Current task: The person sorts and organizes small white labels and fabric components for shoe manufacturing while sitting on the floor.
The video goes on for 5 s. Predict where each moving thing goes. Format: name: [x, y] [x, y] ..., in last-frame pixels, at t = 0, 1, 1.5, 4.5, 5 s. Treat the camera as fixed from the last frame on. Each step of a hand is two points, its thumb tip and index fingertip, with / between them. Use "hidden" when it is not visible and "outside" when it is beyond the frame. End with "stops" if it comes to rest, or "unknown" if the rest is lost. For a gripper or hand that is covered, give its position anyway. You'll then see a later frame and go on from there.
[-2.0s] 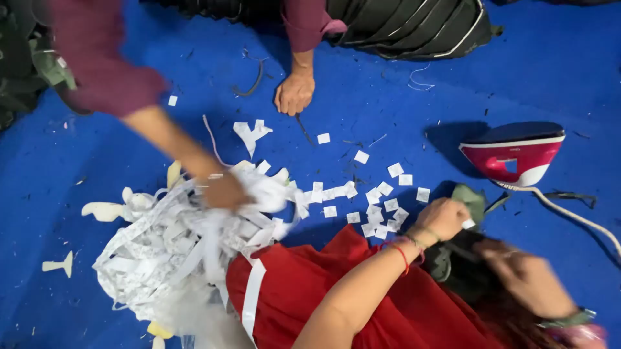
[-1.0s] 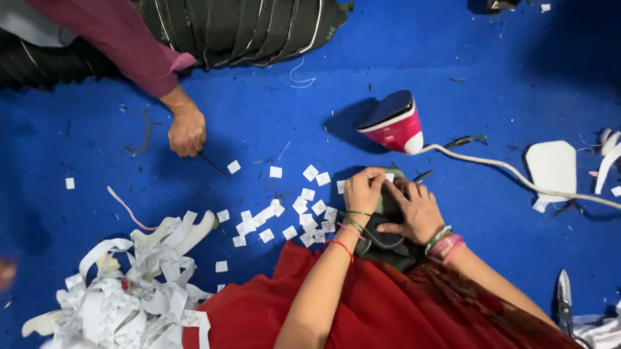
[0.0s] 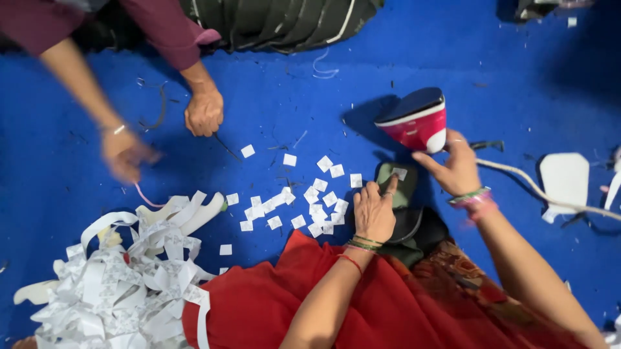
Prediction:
pink and white electric iron: [415, 122] [432, 164] [435, 159] [478, 130] [478, 130]
left hand: [385, 204]/[394, 176] [434, 229]/[415, 197] [436, 228]/[419, 198] [293, 209]/[293, 206] [286, 207]/[288, 202]
right hand: [419, 157]/[440, 125] [415, 176]/[434, 155] [415, 165]/[434, 141] unknown

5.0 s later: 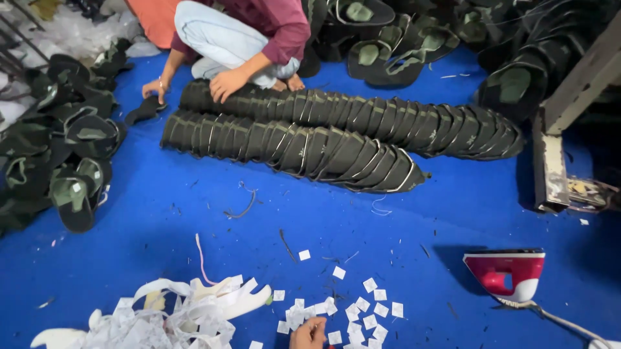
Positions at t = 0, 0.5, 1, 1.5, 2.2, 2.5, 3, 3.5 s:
left hand: [321, 324]/[323, 320] [285, 321]/[280, 310] [279, 300]/[262, 283] [371, 277]/[375, 269] outside [374, 321]/[379, 311] [399, 165]/[356, 132] [412, 305]/[412, 295]

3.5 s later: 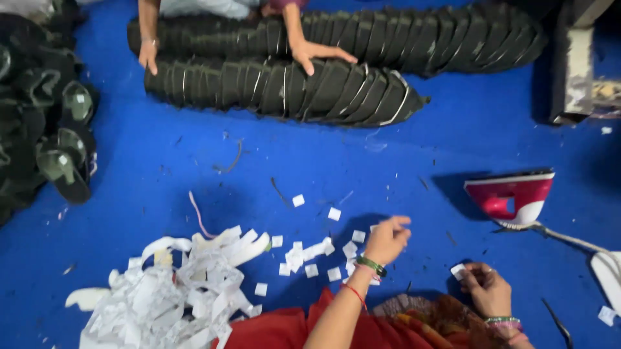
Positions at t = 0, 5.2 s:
left hand: [406, 232]/[408, 222] [427, 240]/[414, 203]

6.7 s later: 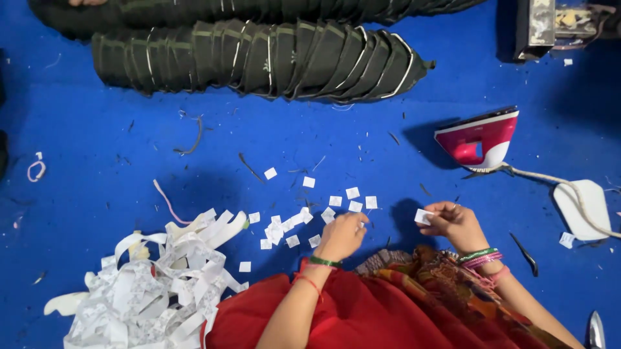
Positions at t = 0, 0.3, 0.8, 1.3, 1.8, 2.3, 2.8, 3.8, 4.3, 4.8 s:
small white label: [424, 217] [433, 224] [437, 220] [456, 213] [456, 213] [456, 213] [456, 213] [456, 213] [456, 213] [449, 218]
small white label: hidden hidden hidden hidden hidden [407, 238] [425, 232] [442, 236] [475, 222] [401, 228]
left hand: [362, 229]/[366, 222] [365, 202]/[373, 194] [368, 207]/[376, 194] [367, 207]/[373, 195] [360, 202]/[361, 195] [403, 236]/[403, 224] [425, 274]/[425, 274] [420, 263]/[423, 257] [413, 257]/[417, 253] [350, 225]/[355, 218]
right hand: [431, 214]/[426, 210] [440, 222]/[436, 217] [444, 222]/[441, 215] [468, 219]/[470, 207] [528, 311]/[495, 309] [415, 234]/[410, 226] [434, 236]/[431, 229] [451, 234]/[447, 231] [481, 225]/[483, 219] [458, 215]/[460, 210]

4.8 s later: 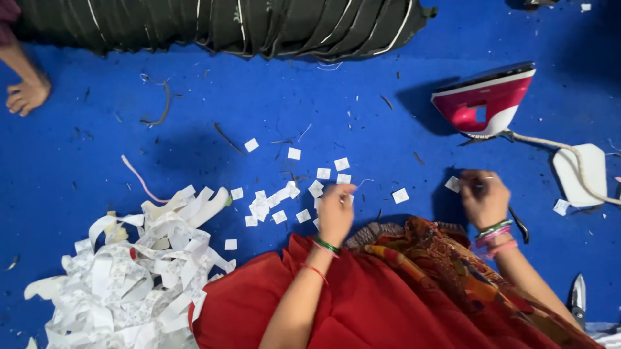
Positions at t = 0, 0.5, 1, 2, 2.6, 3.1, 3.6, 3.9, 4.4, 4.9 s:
small white label: [453, 184] [457, 181] [458, 172] stops
small white label: [401, 196] [401, 196] [401, 196] [400, 192] [395, 200] [405, 199] [410, 198] [411, 210] [413, 201] [407, 199]
left hand: [347, 195]/[352, 187] [345, 158]/[349, 146] [327, 161]/[322, 151] [366, 187]/[369, 180] [388, 202]/[386, 191] [372, 197]/[375, 188] [335, 186]/[338, 178] [403, 212]/[404, 205] [353, 200]/[361, 188] [393, 197]/[395, 190]
right hand: [463, 180]/[465, 175] [462, 185]/[469, 183] [461, 185]/[472, 174] [405, 195]/[407, 184] [404, 191]/[405, 187] [405, 201]/[403, 196] [411, 199]/[407, 195] [416, 211]/[406, 204] [414, 202]/[408, 195] [407, 202]/[400, 196]

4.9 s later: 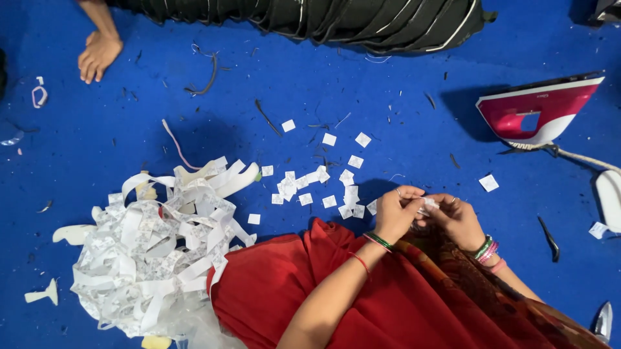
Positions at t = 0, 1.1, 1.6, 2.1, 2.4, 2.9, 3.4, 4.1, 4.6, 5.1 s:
small white label: [429, 205] [425, 217] [421, 223] [425, 223] [425, 221] stops
small white label: hidden [428, 182] [499, 184] stops
small white label: [363, 140] [363, 140] [363, 140] [361, 143] [370, 146] [376, 149] stops
small white label: hidden hidden hidden [371, 210] [371, 210] [382, 208] [489, 178] [476, 175] stops
small white label: hidden hidden hidden hidden hidden hidden hidden [341, 177] [343, 180] [374, 167]
left hand: [417, 199]/[420, 192] [425, 177]/[425, 174] [378, 143]/[381, 132] [361, 142]/[352, 138] [380, 153]/[369, 141] [380, 209]/[376, 206] [491, 182]/[497, 167] [329, 178]/[333, 172] [344, 182]/[336, 178] [370, 164]/[372, 159]
right hand: [430, 206]/[423, 200] [431, 215]/[424, 211] [426, 222]/[418, 216] [429, 221]/[422, 214] [429, 219]/[422, 213] [432, 218]/[425, 212] [434, 227]/[433, 225] [426, 214]/[420, 209] stops

